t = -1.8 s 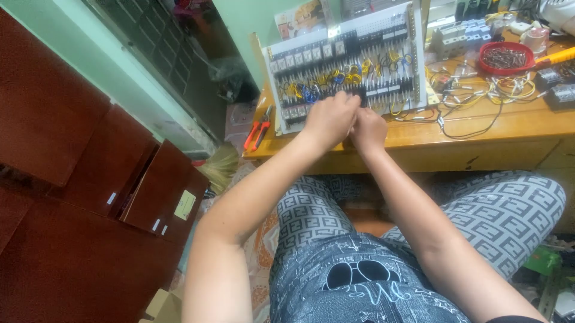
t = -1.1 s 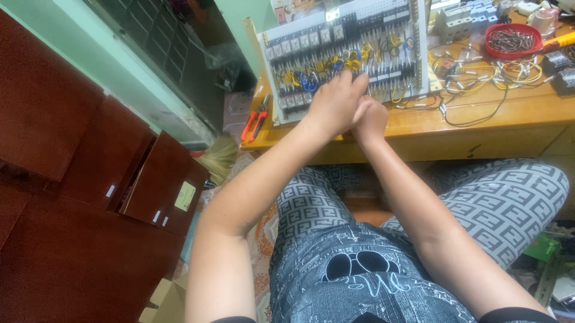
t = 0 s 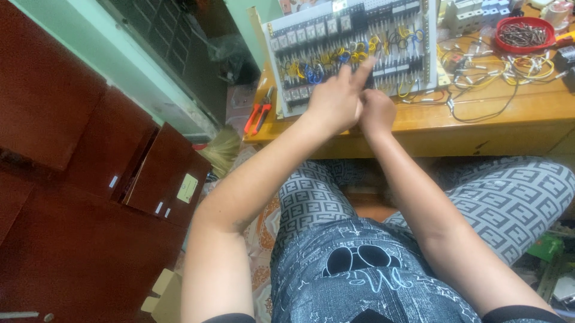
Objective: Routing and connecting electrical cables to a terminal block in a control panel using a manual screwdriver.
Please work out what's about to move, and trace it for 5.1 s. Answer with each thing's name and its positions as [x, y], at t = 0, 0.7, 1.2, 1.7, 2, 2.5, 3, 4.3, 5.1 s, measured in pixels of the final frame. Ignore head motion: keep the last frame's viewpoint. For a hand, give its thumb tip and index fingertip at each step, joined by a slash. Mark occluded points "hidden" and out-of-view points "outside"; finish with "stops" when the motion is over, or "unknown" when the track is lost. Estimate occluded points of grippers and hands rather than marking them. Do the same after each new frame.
orange and purple screwdriver: hidden hidden [332, 166] [359, 201] [346, 175] [306, 120] [335, 88] hidden hidden
left hand: [359, 95]/[374, 57] [376, 84]/[365, 67] [362, 125]/[367, 86] [359, 205]/[373, 192] [336, 186]/[344, 190] [302, 132]/[316, 129] [348, 89]/[335, 75] [375, 104]/[377, 84] [386, 93]/[402, 78]
right hand: [360, 98]/[361, 110] [364, 86]/[361, 102] [360, 99]/[363, 99] [362, 91]/[367, 101] [363, 97]/[368, 105] stops

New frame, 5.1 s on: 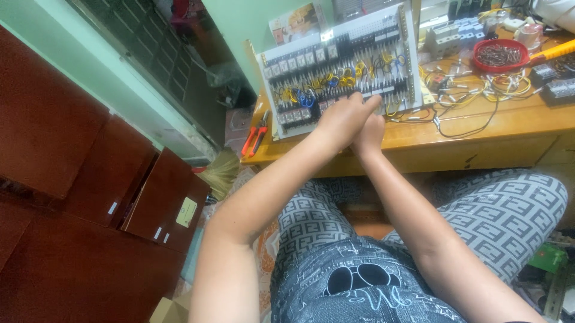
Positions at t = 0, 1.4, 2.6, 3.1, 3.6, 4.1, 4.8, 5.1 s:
orange and purple screwdriver: hidden [314, 198] [315, 195] [328, 124] hidden hidden hidden hidden
left hand: [365, 115]/[379, 102] [300, 203]/[301, 204] [302, 198]/[300, 199] [327, 131]/[325, 130] [352, 128]/[353, 120] [347, 107]/[353, 103] [354, 115]/[352, 98] [360, 112]/[356, 99]
right hand: [347, 119]/[350, 121] [370, 110]/[361, 106] [347, 127]/[348, 127] [349, 128]/[352, 129] [348, 131]/[349, 127] [345, 130]/[348, 129] [348, 124]/[351, 124] [346, 122]/[348, 123]

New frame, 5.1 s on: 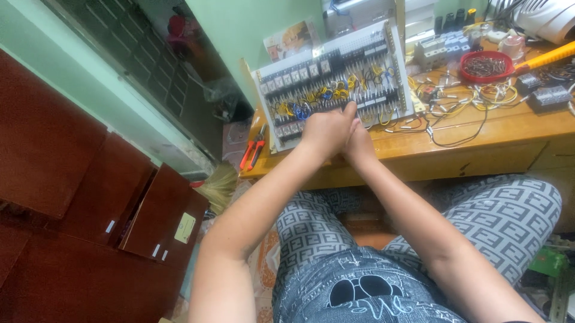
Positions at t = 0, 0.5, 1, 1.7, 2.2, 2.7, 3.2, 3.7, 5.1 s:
orange and purple screwdriver: hidden hidden hidden hidden hidden hidden [313, 141] [330, 166] [335, 165]
left hand: [354, 123]/[349, 110] [351, 127]/[357, 98] [347, 125]/[349, 100] [345, 122]/[357, 99] [346, 126]/[342, 113] [347, 126]/[340, 110] [292, 136]/[289, 125] [344, 130]/[340, 127] [344, 134]/[343, 136]

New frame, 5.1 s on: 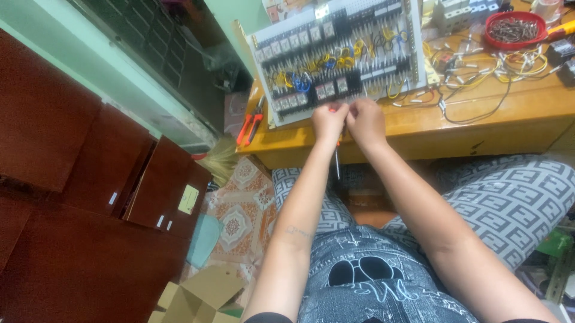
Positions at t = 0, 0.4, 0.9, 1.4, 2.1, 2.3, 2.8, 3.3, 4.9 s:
orange and purple screwdriver: [337, 143] [335, 140] [336, 141] [334, 143] [326, 131] [326, 107] hidden hidden hidden
left hand: [347, 109]/[346, 112] [344, 106]/[343, 110] [336, 107]/[336, 109] [335, 110]/[336, 111] [321, 112]/[313, 90] [322, 95]/[314, 73] [338, 91]/[338, 73] [348, 98]/[347, 96] [350, 108]/[356, 76]
right hand: [349, 110]/[351, 111] [347, 108]/[349, 110] [349, 108]/[351, 110] [344, 107]/[348, 109] [347, 106]/[350, 107] [347, 105]/[350, 107] [345, 104]/[347, 105] [343, 105]/[345, 104] [345, 98]/[349, 102]

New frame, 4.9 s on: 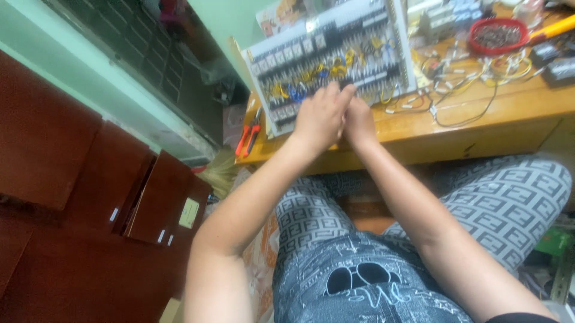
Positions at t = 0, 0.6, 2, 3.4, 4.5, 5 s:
left hand: [345, 117]/[349, 87] [356, 103]/[357, 95] [354, 102]/[346, 86] [337, 120]/[335, 115] [338, 116]/[339, 109] [333, 114]/[341, 83]
right hand: [340, 108]/[344, 111] [340, 108]/[343, 111] [338, 110]/[342, 113] [335, 119]/[342, 119] [340, 117]/[343, 121] [342, 116]/[343, 120]

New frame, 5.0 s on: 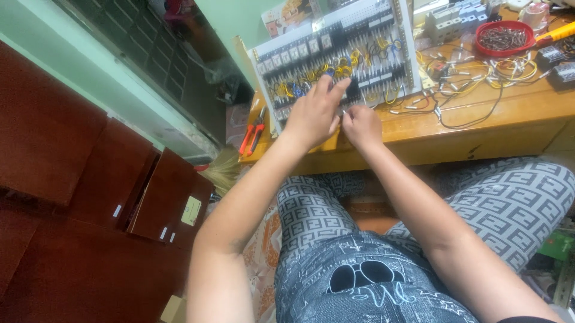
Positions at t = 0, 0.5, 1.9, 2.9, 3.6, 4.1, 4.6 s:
left hand: [336, 111]/[345, 81] [338, 119]/[339, 100] [346, 102]/[336, 83] [342, 108]/[335, 85] [339, 104]/[342, 82] [345, 109]/[333, 95] [341, 109]/[332, 98]

